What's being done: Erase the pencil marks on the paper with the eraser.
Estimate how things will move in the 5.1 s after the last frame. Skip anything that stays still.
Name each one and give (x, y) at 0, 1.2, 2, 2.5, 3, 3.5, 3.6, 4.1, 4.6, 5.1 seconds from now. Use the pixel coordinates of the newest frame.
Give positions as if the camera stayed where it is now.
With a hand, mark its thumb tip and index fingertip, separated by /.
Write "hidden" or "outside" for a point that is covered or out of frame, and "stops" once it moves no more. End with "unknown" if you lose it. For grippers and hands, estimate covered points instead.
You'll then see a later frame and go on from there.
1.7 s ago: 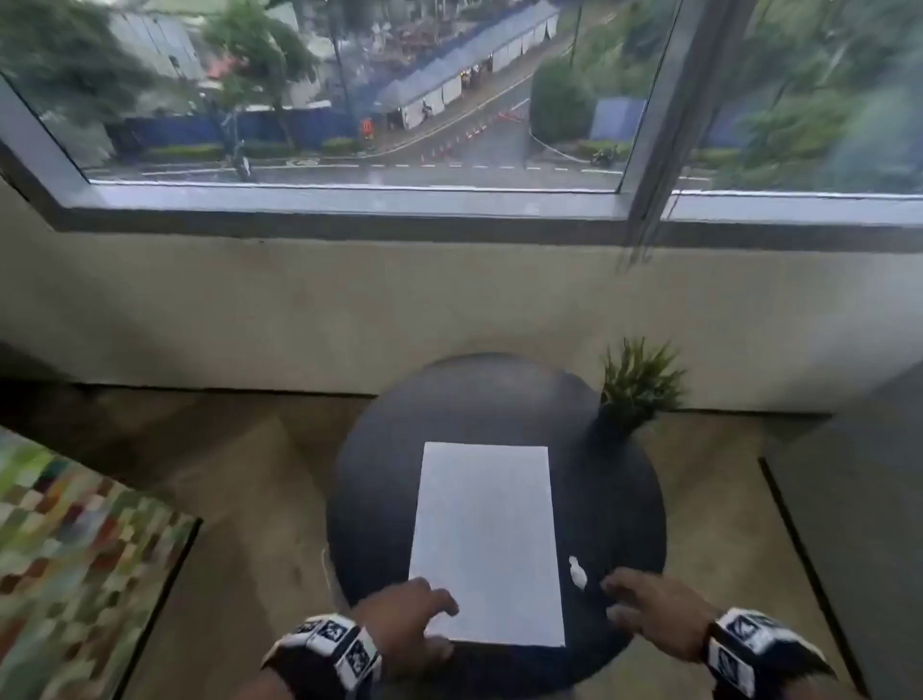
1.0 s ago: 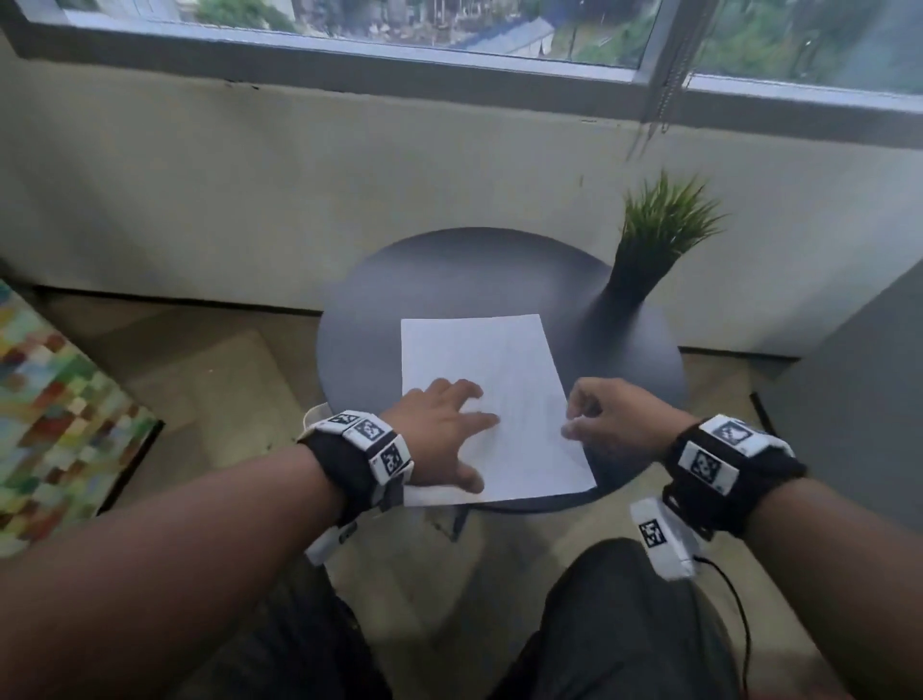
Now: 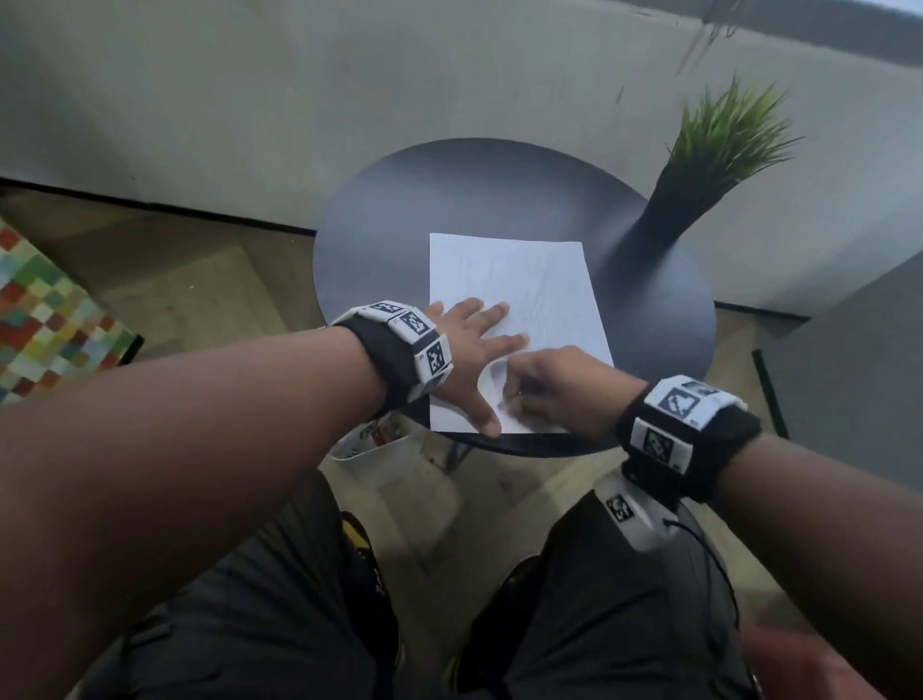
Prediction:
white sheet of paper with pencil marks: (518, 331) (525, 331) (523, 330) (525, 330) (522, 331) (526, 331) (523, 332) (524, 332) (536, 333) (537, 334)
small white eraser: (505, 406) hidden (518, 359) (530, 366) (542, 373) (528, 394) (525, 398) (546, 365) (528, 361) (510, 357)
left hand: (496, 432)/(523, 333) (484, 429)/(509, 335) (486, 432)/(509, 336) (485, 434)/(517, 340) (489, 431)/(523, 339) (498, 421)/(520, 342) (495, 424)/(519, 343) (487, 426)/(490, 327) stops
right hand: (509, 404)/(514, 401) (502, 404)/(512, 402) (521, 352)/(525, 351) (495, 397)/(507, 397) (544, 370)/(557, 370) (510, 406)/(520, 407) (528, 389)/(538, 386) (550, 359)/(561, 361) (483, 387)/(485, 384) (513, 353)/(520, 353)

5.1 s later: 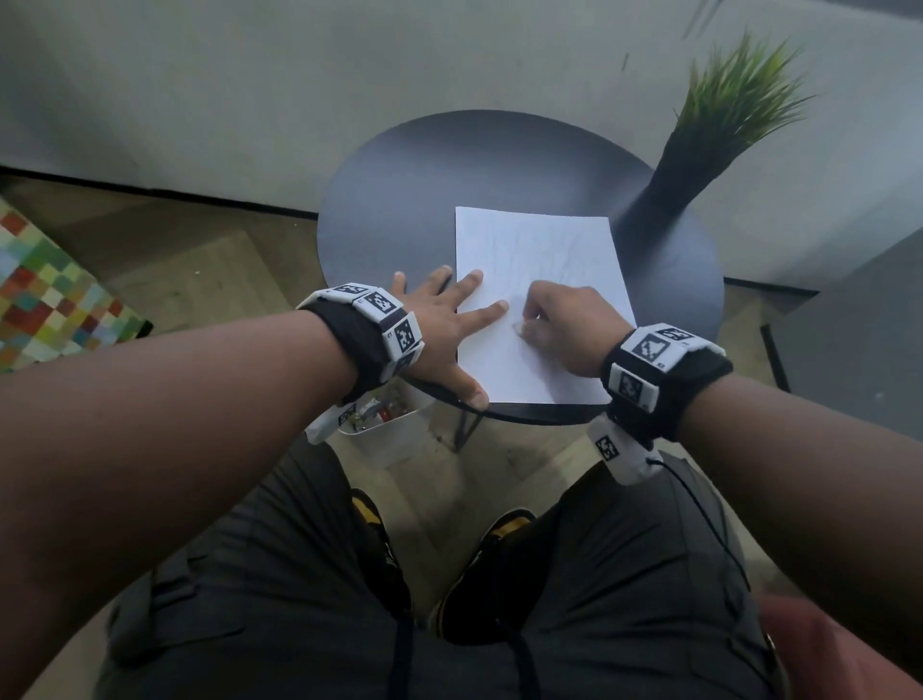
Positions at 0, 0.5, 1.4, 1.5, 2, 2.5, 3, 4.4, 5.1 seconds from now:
small white eraser: (518, 326) (521, 331) (528, 340) (533, 339) (557, 334) (562, 337) (567, 341) (588, 351) (578, 364)
left hand: (491, 402)/(503, 300) (490, 402)/(510, 306) (489, 403)/(511, 305) (488, 402)/(510, 304) (517, 389)/(506, 310) (505, 394)/(525, 308) (508, 393)/(537, 313) (513, 395)/(549, 319) (529, 405)/(560, 325)
right hand: (521, 322)/(528, 323) (497, 371)/(502, 369) (535, 334)/(541, 332) (505, 374)/(510, 373) (559, 330)/(566, 329) (514, 383)/(518, 379) (572, 336)/(582, 334) (589, 349)/(601, 348) (550, 391)/(552, 389)

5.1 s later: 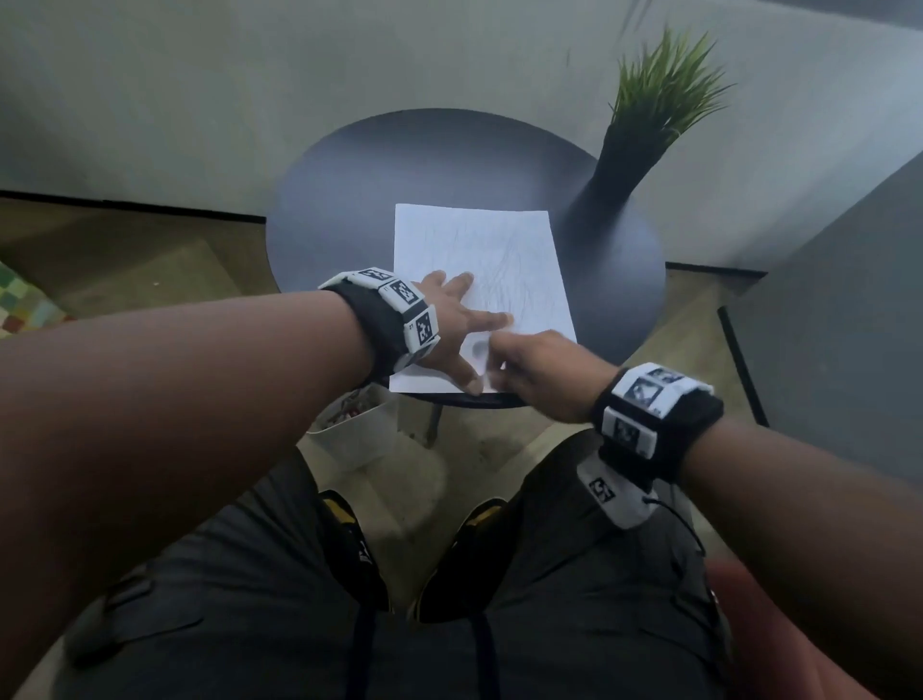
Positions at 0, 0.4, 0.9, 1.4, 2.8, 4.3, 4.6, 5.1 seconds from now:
left hand: (481, 390)/(509, 312) (489, 391)/(522, 315) (489, 394)/(528, 313) (489, 395)/(527, 316) (504, 398)/(533, 313) (515, 389)/(525, 316) (516, 390)/(546, 323) (517, 392)/(547, 322)
right hand: (499, 375)/(501, 373) (529, 353)/(534, 350) (517, 342)/(524, 338) (508, 363)/(508, 356) (506, 380)/(519, 373) (536, 358)/(548, 355) (539, 342)/(553, 342) (534, 363)/(540, 359)

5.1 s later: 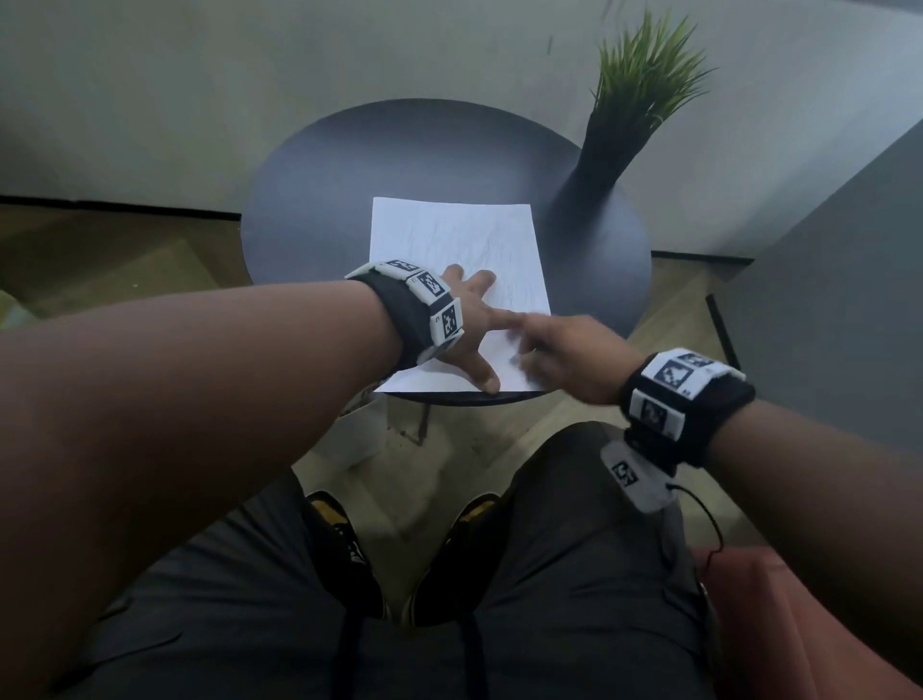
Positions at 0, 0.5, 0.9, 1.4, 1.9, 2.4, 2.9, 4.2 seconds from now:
white sheet of paper with pencil marks: (460, 292) (461, 295) (462, 305) (467, 307) stops
small white eraser: (516, 361) (541, 344) (487, 362) (513, 321) (516, 318) (519, 315) (525, 335) hidden
left hand: (502, 389)/(532, 316) (473, 381)/(490, 294) (465, 396)/(481, 302) (468, 401)/(487, 307) (470, 403)/(486, 308) (470, 401)/(482, 302) (467, 394)/(481, 295) (469, 395)/(473, 290)
right hand: (519, 359)/(525, 354) (544, 340)/(557, 340) (490, 355)/(501, 354) (517, 315)/(529, 316) (472, 378)/(470, 376) (522, 312)/(533, 313) (528, 332)/(540, 333) (470, 354)/(474, 353)

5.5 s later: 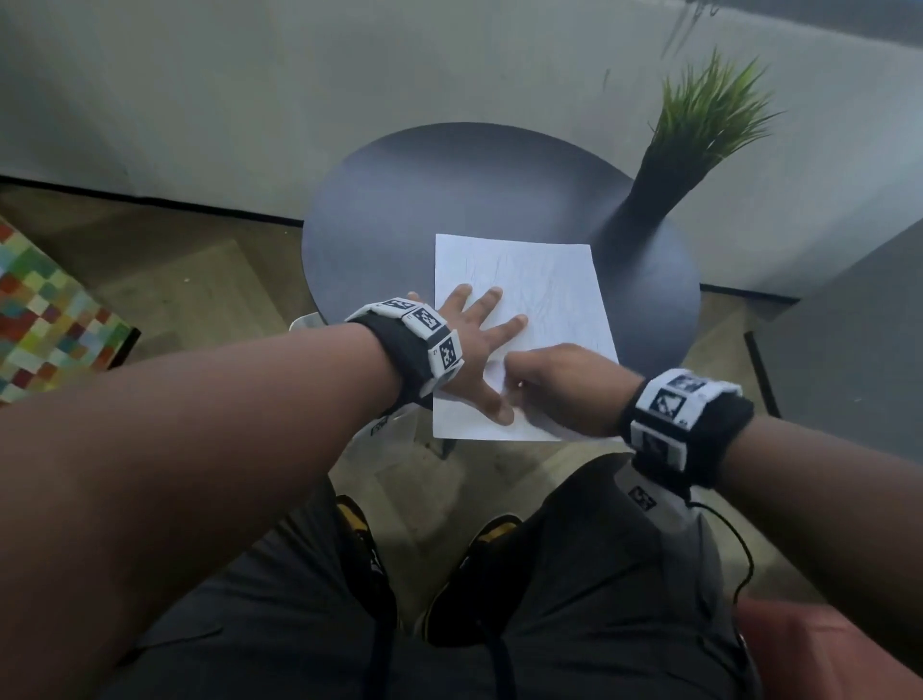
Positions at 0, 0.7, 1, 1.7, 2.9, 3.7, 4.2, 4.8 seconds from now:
white sheet of paper with pencil marks: (524, 335) (533, 338) (536, 337) (535, 338) (539, 337) (537, 337) (539, 327) (552, 323)
small white eraser: hidden (514, 377) (528, 364) (558, 335) hidden (534, 331) hidden hidden
left hand: (514, 420)/(522, 313) (489, 414)/(501, 312) (488, 415)/(501, 311) (489, 413)/(513, 312) (489, 416)/(489, 302) (490, 416)/(505, 311) (491, 415)/(505, 313) (487, 416)/(493, 316)
right hand: (519, 392)/(518, 391) (519, 372)/(530, 369) (502, 382)/(510, 380) (562, 329)/(573, 330) (480, 375)/(490, 371) (538, 326)/(550, 327) (499, 362)/(494, 351) (496, 359)/(502, 352)

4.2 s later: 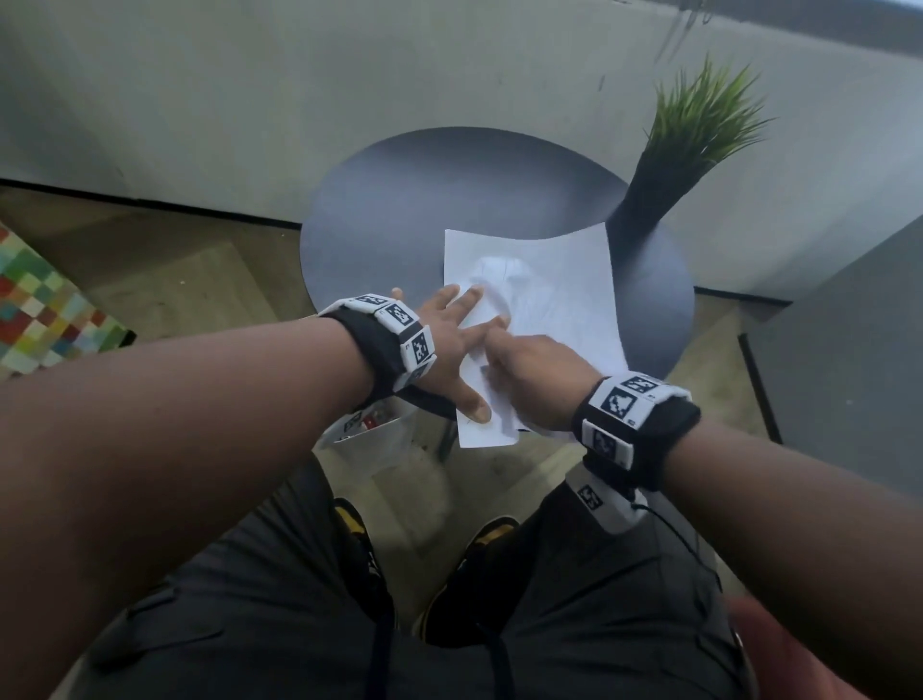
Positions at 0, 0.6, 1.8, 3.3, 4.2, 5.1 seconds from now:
white sheet of paper with pencil marks: (537, 329) (549, 325) (555, 324) (574, 391) stops
right hand: (497, 363)/(492, 353) (494, 361)/(499, 354) (515, 384)/(523, 382) (499, 380)/(498, 374) (538, 346)/(547, 344) (529, 362)/(534, 360)

